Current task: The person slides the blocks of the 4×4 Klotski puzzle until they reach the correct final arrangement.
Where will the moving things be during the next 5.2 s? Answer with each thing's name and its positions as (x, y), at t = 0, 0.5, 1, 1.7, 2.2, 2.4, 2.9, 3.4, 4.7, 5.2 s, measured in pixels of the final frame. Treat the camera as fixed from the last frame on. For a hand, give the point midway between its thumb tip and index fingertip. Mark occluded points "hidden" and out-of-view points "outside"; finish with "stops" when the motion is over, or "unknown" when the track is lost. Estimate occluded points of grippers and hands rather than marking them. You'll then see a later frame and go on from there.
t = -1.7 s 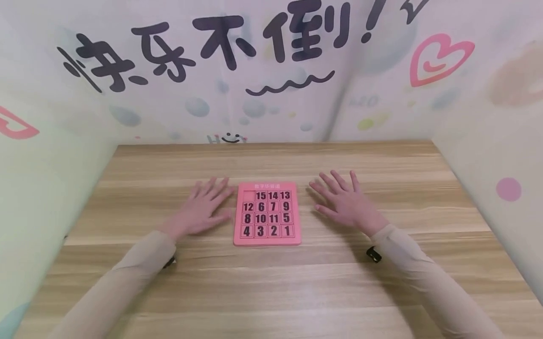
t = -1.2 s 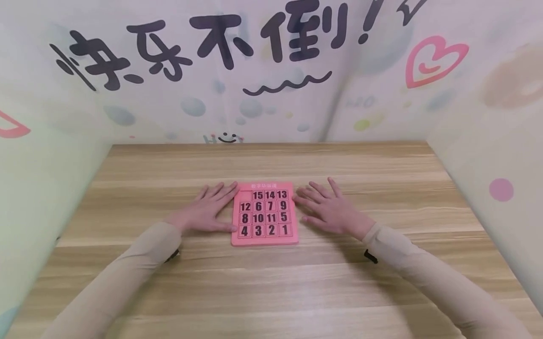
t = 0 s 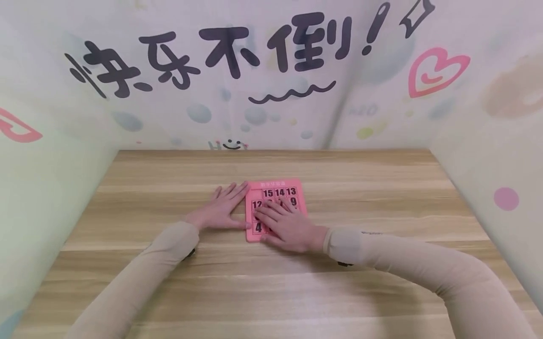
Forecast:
number 8 tile: (256, 220) (256, 220) (256, 220) (256, 220) (256, 220) (258, 216) (258, 209) (257, 205) stops
right hand: (256, 225) (258, 218) (258, 207) (266, 211) (266, 222) (263, 225) (262, 218) (261, 213) (265, 241) (265, 235)

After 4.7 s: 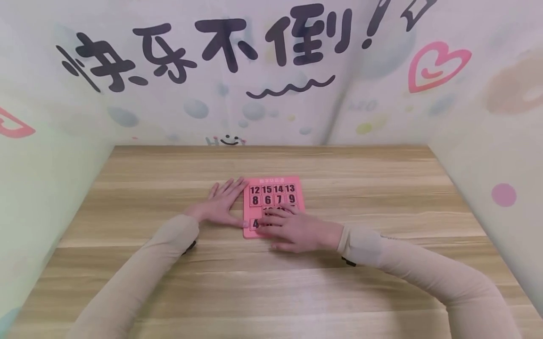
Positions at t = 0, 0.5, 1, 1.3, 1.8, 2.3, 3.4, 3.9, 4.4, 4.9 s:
number 4 tile: (255, 224) (256, 216) (255, 213) stops
number 3 tile: (269, 224) (269, 224) (269, 224) (269, 224) (269, 224) (268, 224) (256, 224) stops
number 2 tile: (282, 223) (282, 223) (282, 223) (282, 223) (282, 223) (282, 223) (282, 223) (282, 223) (282, 222) (270, 223)

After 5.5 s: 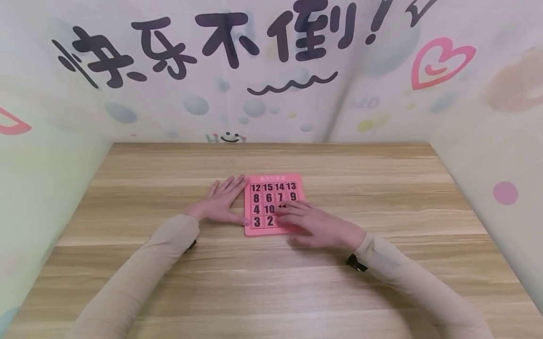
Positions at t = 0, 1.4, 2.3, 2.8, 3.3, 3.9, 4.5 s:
number 5 tile: (294, 207) (294, 207) (294, 208) (295, 214) (296, 220) stops
right hand: (283, 228) (299, 231) (297, 218) (300, 228) (303, 226) (299, 208) (299, 214)

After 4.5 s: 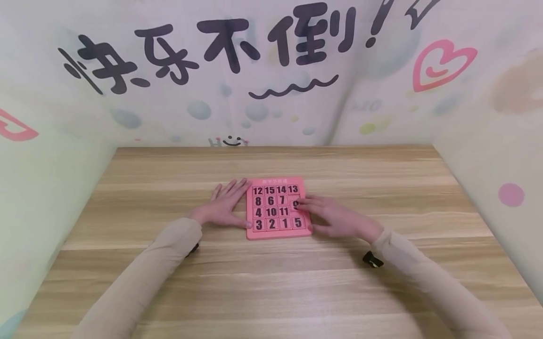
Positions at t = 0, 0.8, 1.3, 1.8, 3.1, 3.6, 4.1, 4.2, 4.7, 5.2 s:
number 14 tile: (282, 190) (282, 190) (282, 190) (282, 190) (287, 190) (293, 189) hidden hidden hidden hidden
number 15 tile: (270, 190) (270, 190) (270, 190) (270, 190) (270, 190) (270, 190) (270, 190) (270, 190) (270, 190) (281, 190)
right hand: (302, 217) (302, 209) (296, 198) (299, 214) (288, 201) (298, 195) (282, 196) (279, 197) (270, 199) (285, 197)

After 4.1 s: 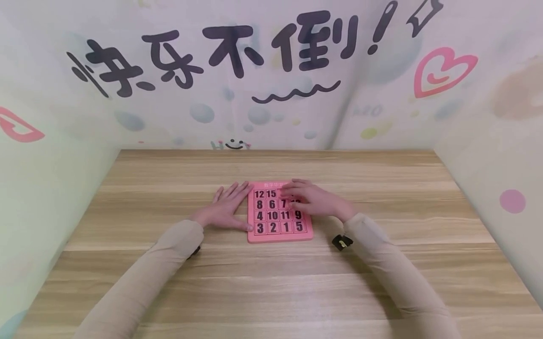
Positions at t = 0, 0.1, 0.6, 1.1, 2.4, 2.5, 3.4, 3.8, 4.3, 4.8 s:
number 12 tile: (260, 194) (260, 194) (260, 194) (260, 194) (264, 194) (266, 193) (271, 194) stops
number 15 tile: (271, 194) (271, 194) (272, 194) (282, 193) hidden hidden (283, 193) stops
right hand: (283, 200) (280, 201) (271, 203) (286, 201) (264, 203) (266, 203) (265, 216) (263, 212) (264, 203) (267, 214)

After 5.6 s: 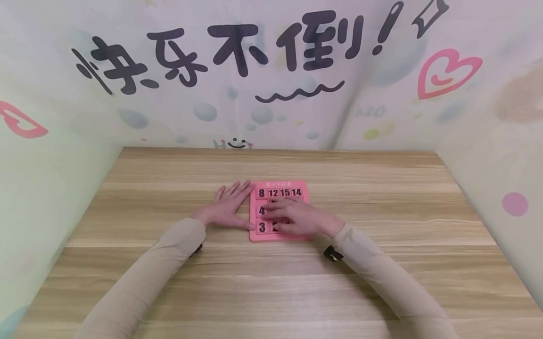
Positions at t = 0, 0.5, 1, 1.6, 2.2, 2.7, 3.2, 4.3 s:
number 3 tile: (262, 227) (262, 227) (262, 227) (262, 220) (262, 215) stops
number 2 tile: (275, 227) (275, 227) (275, 227) (275, 227) (275, 227) (276, 227) (263, 227) (262, 227)
right hand: (268, 221) (268, 214) (269, 232) (271, 233) (273, 226) (285, 237) (275, 238) (298, 235)

